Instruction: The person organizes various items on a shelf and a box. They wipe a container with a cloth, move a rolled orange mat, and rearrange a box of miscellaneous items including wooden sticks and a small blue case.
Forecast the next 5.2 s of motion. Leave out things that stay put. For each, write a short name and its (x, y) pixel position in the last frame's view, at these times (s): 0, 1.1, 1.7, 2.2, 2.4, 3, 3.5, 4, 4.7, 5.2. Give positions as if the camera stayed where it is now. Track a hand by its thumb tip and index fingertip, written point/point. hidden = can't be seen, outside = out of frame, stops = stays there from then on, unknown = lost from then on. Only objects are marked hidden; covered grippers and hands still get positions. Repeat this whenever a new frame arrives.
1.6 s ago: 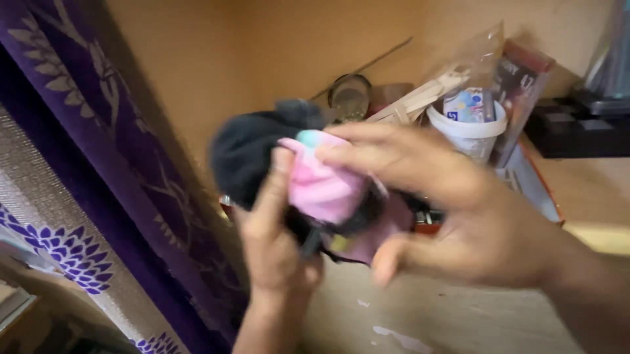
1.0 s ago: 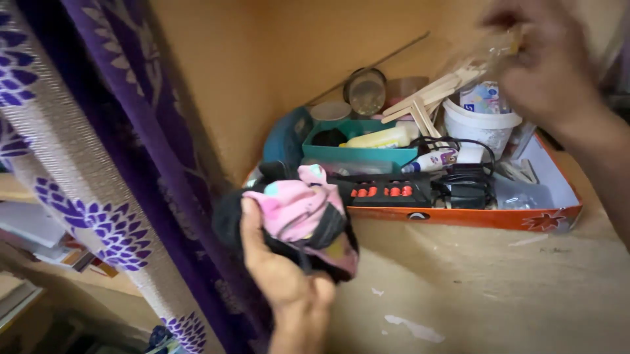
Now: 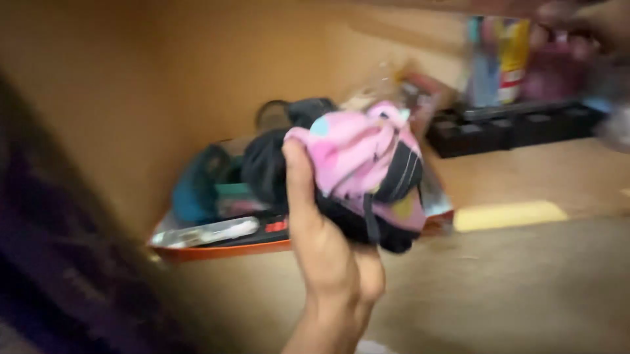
pink and black cloth: (345, 177) (592, 164) outside outside outside (597, 159) (612, 172) stops
clear plastic ruler: (472, 6) (571, 88) (613, 115) outside outside (542, 70) outside outside outside hidden
left hand: (290, 157)/(335, 128) (584, 71)/(567, 75) outside/(594, 90) (604, 240)/(581, 256) (603, 194)/(563, 236) (560, 93)/(554, 113) outside outside outside outside
right hand: (544, 32)/(534, 7) (619, 210)/outside outside outside outside (530, 172)/(551, 117) outside outside outside outside

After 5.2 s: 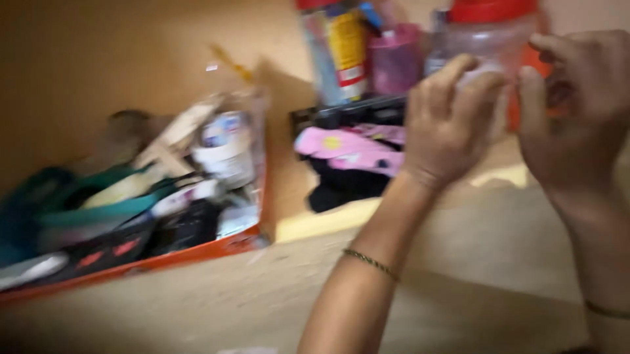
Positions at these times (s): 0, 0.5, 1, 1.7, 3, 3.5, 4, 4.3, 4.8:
orange cardboard box of supplies: (133, 211) (133, 211) (175, 209) (133, 225) (177, 213) (191, 209) (192, 218) (198, 231) (267, 280)
left hand: (491, 94)/(491, 76) (78, 146)/(4, 131) (32, 169)/(30, 183) (149, 273)/(132, 194) (116, 276)/(166, 183) (123, 273)/(188, 199) (123, 288)/(188, 211) (132, 286)/(190, 230) outside/(273, 308)
right hand: (523, 77)/(533, 49) (232, 115)/(236, 68) (183, 210)/(187, 201) (188, 130)/(182, 107) (270, 69)/(255, 77) (266, 78)/(254, 84) (277, 76)/(264, 80) (295, 83)/(281, 85) (398, 123)/(382, 120)

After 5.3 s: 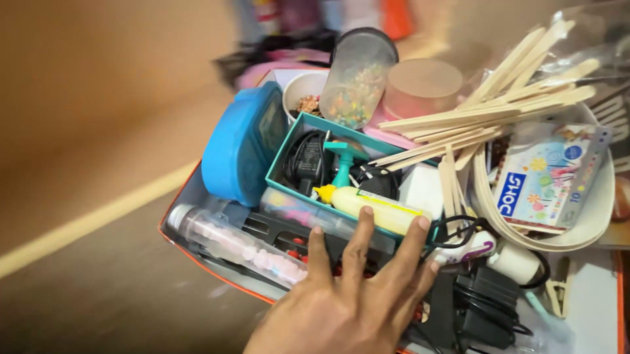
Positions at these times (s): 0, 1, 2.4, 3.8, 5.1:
orange cardboard box of supplies: (413, 221) outside outside (550, 326) (550, 326)
clear plastic bag with yellow strip: (581, 54) (581, 54) outside outside (568, 304)
bundle of wooden craft sticks: (487, 110) (487, 110) (487, 110) (623, 342) (574, 296)
left hand: (413, 314)/(426, 256) outside outside/(510, 353) outside/(581, 338) (548, 317)/(548, 290)
right hand: (483, 192)/(468, 184) outside outside outside (556, 294)/(557, 283)

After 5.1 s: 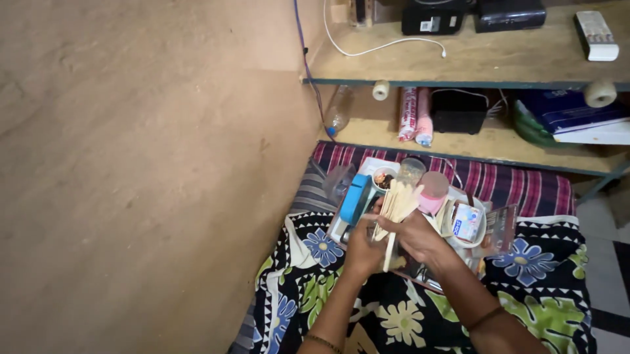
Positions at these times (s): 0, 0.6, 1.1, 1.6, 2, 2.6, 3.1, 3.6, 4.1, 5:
clear plastic bag with yellow strip: (396, 218) (376, 247) (343, 251) (322, 252) (323, 267) (329, 279) (328, 289) (333, 285) (336, 283) (339, 291)
bundle of wooden craft sticks: (396, 206) (382, 226) (342, 237) (321, 244) (321, 259) (325, 277) (326, 287) (329, 285) (331, 284) (336, 289)
left hand: (389, 241)/(378, 213) (364, 240)/(358, 240) (327, 250)/(331, 241) (306, 261)/(307, 237) (308, 273)/(305, 248) (311, 285)/(307, 261) (317, 285)/(306, 265) (323, 282)/(310, 258) (324, 281)/(317, 256) (329, 279)/(322, 259)
right hand: (380, 219)/(377, 205) (374, 210)/(372, 210) (376, 233)/(376, 220) outside/(367, 316) (377, 337)/(372, 319) (348, 245)/(346, 236) (336, 278)/(316, 259) (395, 349)/(382, 341) (353, 268)/(358, 263) (336, 273)/(332, 266)

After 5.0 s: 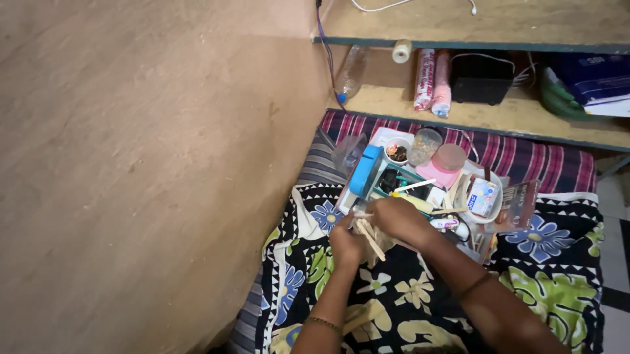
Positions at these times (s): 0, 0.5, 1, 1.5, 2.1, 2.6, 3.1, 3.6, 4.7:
clear plastic bag with yellow strip: (372, 241) (370, 241) (372, 236) (375, 239) (381, 234) (390, 222) (399, 227) (395, 229) (391, 238)
bundle of wooden craft sticks: (370, 239) (370, 239) (372, 233) (374, 239) (380, 231) (389, 219) (398, 224) (394, 226) (391, 237)
left hand: (361, 230)/(355, 211) (356, 233)/(352, 210) (358, 234)/(355, 210) (361, 229)/(367, 211) (372, 232)/(375, 204) (380, 221)/(390, 193) (386, 228)/(396, 199) (385, 232)/(388, 202) (387, 237)/(383, 213)
right hand: (372, 223)/(367, 217) (373, 236)/(356, 226) (387, 226)/(380, 222) (421, 188)/(415, 178) (421, 199)/(411, 196) (455, 185)/(450, 172) (441, 205)/(454, 188) (460, 190)/(470, 178) (401, 230)/(393, 215)

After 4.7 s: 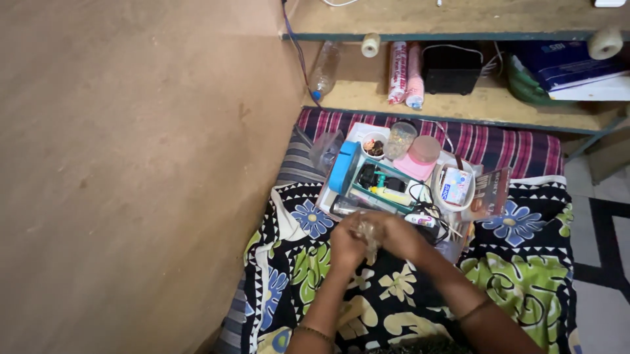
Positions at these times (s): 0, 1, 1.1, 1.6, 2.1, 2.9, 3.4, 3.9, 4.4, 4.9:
clear plastic bag with yellow strip: (369, 238) (362, 232) (362, 230) (367, 226) (371, 223) (372, 226) (372, 230) (363, 232) (369, 232) (369, 234)
bundle of wooden craft sticks: (369, 237) (359, 232) (359, 228) (365, 223) (369, 222) (370, 223) (371, 226) (363, 232) stops
black power adapter cable: (425, 213) (418, 165) (396, 135) (356, 181) stops
left hand: (364, 237)/(359, 213) (344, 230)/(349, 213) (347, 230)/(349, 213) (349, 226)/(355, 206) (350, 225)/(359, 202) (354, 226)/(361, 204) (357, 228)/(363, 206) (355, 224)/(358, 209) (354, 230)/(356, 211) (350, 232)/(359, 211)
right hand: (378, 229)/(369, 214) (423, 147)/(414, 145) (404, 136)/(397, 136) (427, 195)/(432, 176) (429, 187)/(442, 166) (439, 183)/(439, 175) (465, 161)/(463, 150) (364, 217)/(356, 212) (417, 184)/(418, 173) (416, 181)/(429, 163)

